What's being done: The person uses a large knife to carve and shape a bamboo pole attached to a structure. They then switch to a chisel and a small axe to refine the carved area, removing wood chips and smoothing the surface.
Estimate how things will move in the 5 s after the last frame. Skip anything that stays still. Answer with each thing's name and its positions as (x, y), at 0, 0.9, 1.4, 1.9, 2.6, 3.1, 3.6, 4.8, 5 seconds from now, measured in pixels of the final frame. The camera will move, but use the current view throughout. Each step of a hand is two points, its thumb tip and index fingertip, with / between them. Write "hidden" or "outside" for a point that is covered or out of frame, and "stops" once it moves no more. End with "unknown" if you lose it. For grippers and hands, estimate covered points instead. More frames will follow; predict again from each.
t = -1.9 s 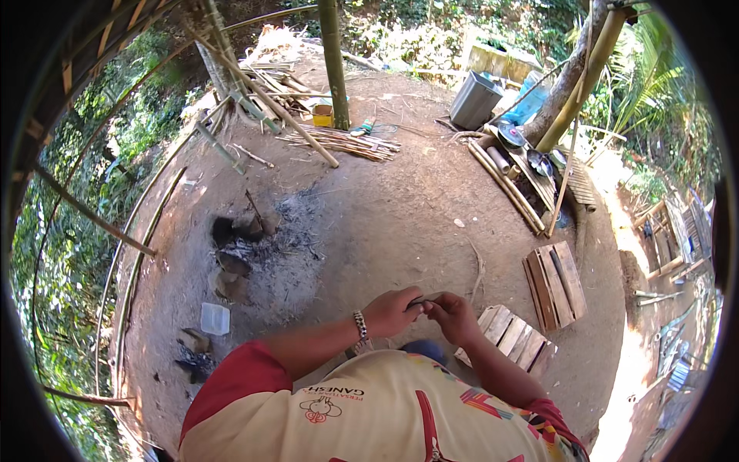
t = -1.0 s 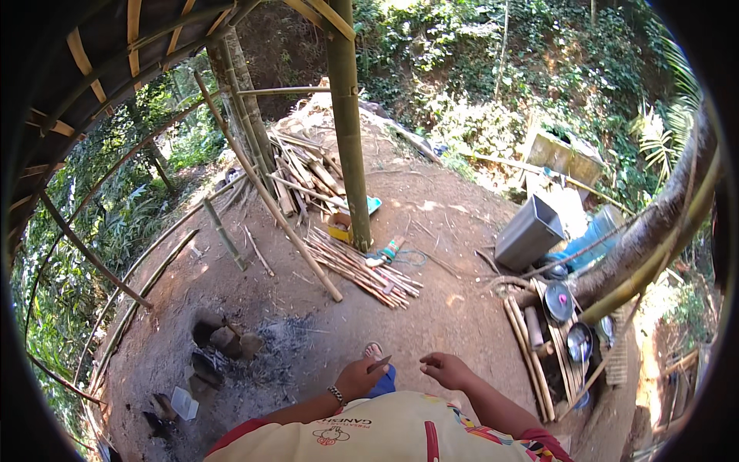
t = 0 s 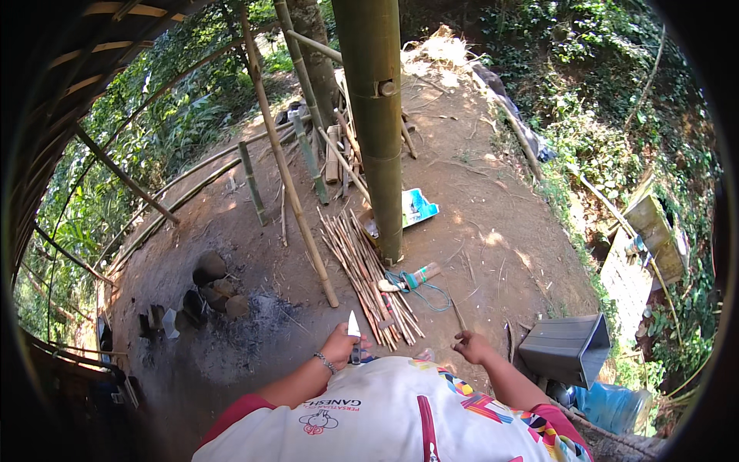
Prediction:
small knife with dark handle: (354, 335) (294, 262) (295, 302) (314, 330) (346, 329) (369, 315) (376, 310) hidden hidden
large perforated knife with wooden handle: (401, 284) (401, 284) (401, 284) (401, 284) (400, 286) (412, 290) (433, 308) (467, 325) (470, 317)
wooden sheath with green bands and blue cord: (421, 275) (421, 275) (421, 275) (421, 275) (421, 275) (424, 276) (435, 289) (404, 297) (403, 291)
left hand: (357, 340)/(356, 327) (299, 257)/(299, 264) (299, 308)/(294, 313) (317, 336)/(312, 341) (347, 334)/(348, 334) (371, 319)/(369, 319) (375, 313)/(368, 311) (401, 292)/(403, 291) (398, 313)/(401, 302)
right hand: (452, 347)/(458, 338) (403, 320)/(412, 315) (414, 356)/(423, 356) (404, 343)/(411, 344) (391, 297)/(391, 302) (405, 295)/(405, 297) (427, 324)/(430, 320) (469, 350)/(472, 352) (465, 346)/(467, 343)

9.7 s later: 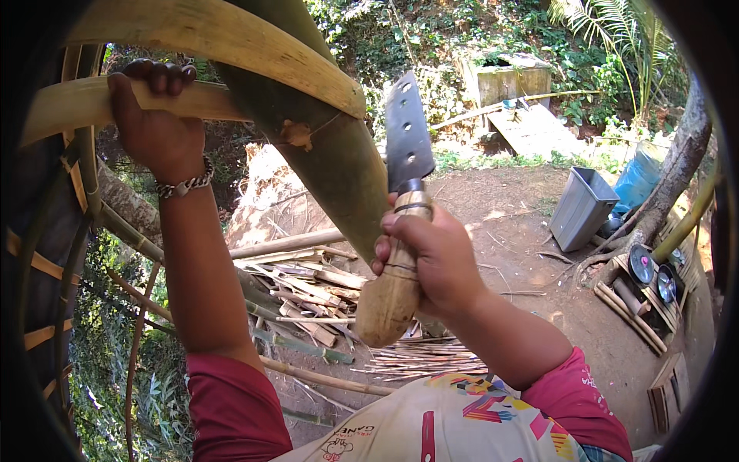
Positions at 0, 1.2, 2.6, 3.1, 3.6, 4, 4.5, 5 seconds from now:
large perforated knife with wooden handle: (410, 188) (431, 176) (519, 276) (537, 456) (580, 449) outside outside outside
right hand: (388, 221)/(390, 203) (399, 216)/(408, 191) (510, 315)/(524, 298) outside (570, 460)/(568, 460) outside outside outside

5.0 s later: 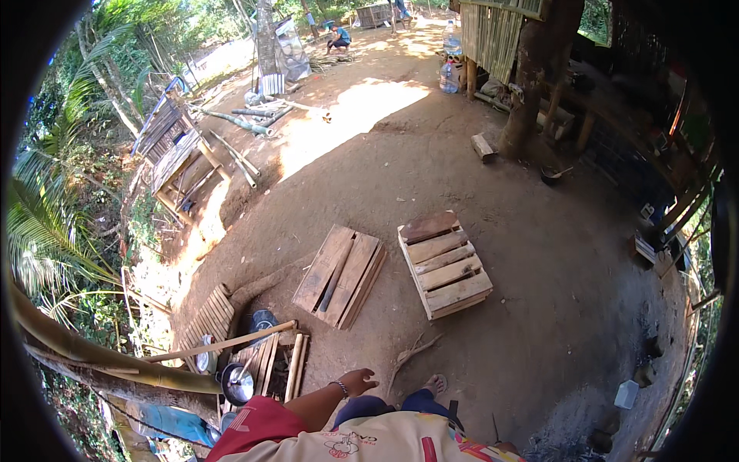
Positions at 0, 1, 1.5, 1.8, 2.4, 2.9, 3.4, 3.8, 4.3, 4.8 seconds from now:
large perforated knife with wooden handle: (497, 435) (409, 375) (402, 403) (355, 451) outside outside outside outside outside outside
slatted wooden crate with one dark plank: (445, 263) (441, 268) (448, 278) (466, 288) (514, 448) outside outside outside outside outside
left hand: (377, 382)/(370, 373) (437, 252)/(433, 244) (445, 250)/(440, 248) (466, 283)/(470, 275) (519, 436)/(531, 432) outside outside outside outside outside
right hand: (491, 449)/(495, 446) (396, 366)/(398, 382) (392, 390)/(388, 405) (351, 440)/(340, 447) (327, 461)/(313, 457) outside (392, 461)/(385, 458) outside outside outside

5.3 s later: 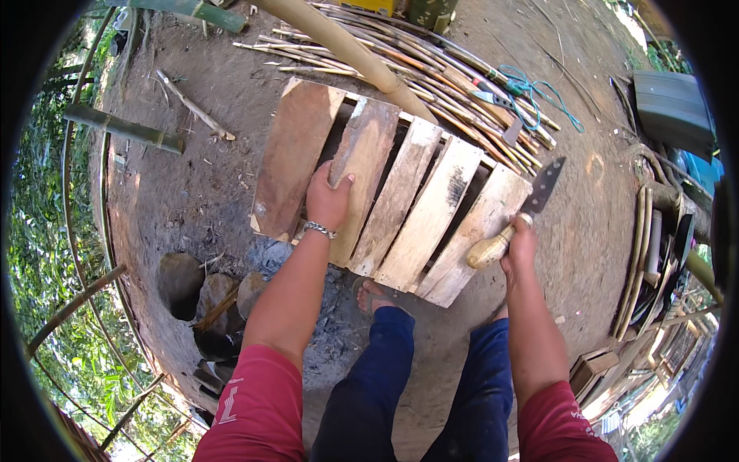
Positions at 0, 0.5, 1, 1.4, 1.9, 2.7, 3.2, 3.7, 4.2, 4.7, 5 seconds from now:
large perforated knife with wooden handle: (527, 214) (540, 227) (588, 357) (588, 302) hidden hidden hidden hidden hidden hidden hidden
slatted wooden crate with one dark plank: (390, 193) (381, 198) (375, 164) stops
left hand: (348, 177)/(329, 163) (352, 208)/(319, 182) (284, 319)/(273, 301) unknown
right hand: (512, 218)/(512, 212) (523, 239)/(529, 232) (563, 383)/(573, 379) (563, 335)/(576, 330) unknown

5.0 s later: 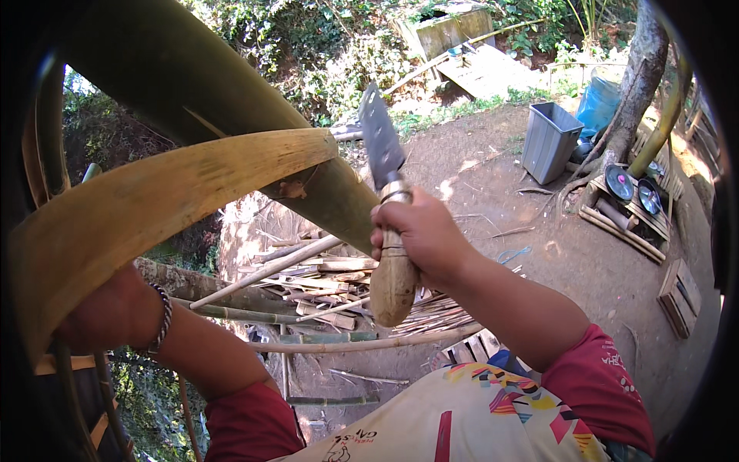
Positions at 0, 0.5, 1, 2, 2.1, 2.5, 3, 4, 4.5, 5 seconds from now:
large perforated knife with wooden handle: (393, 186) (409, 161) (437, 139) (380, 206) (385, 207) (381, 208) (392, 190) (473, 114) (424, 157) (380, 203)
left hand: (37, 299)/(29, 239) (76, 242)/(45, 249) (88, 258)/(75, 244) (87, 263)/(74, 245) (84, 266)/(72, 243) (99, 242)/(67, 236) (92, 256)/(62, 247) (91, 266)/(66, 252) (91, 254)/(64, 238) unknown
right hand: (378, 215)/(381, 204) (382, 206)/(392, 186) (398, 186)/(408, 170) (363, 239)/(374, 230) (369, 242)/(373, 225) (366, 236)/(372, 224) (377, 224)/(380, 206) (423, 162)/(429, 129) (379, 204)/(388, 179) (359, 237)/(364, 220)

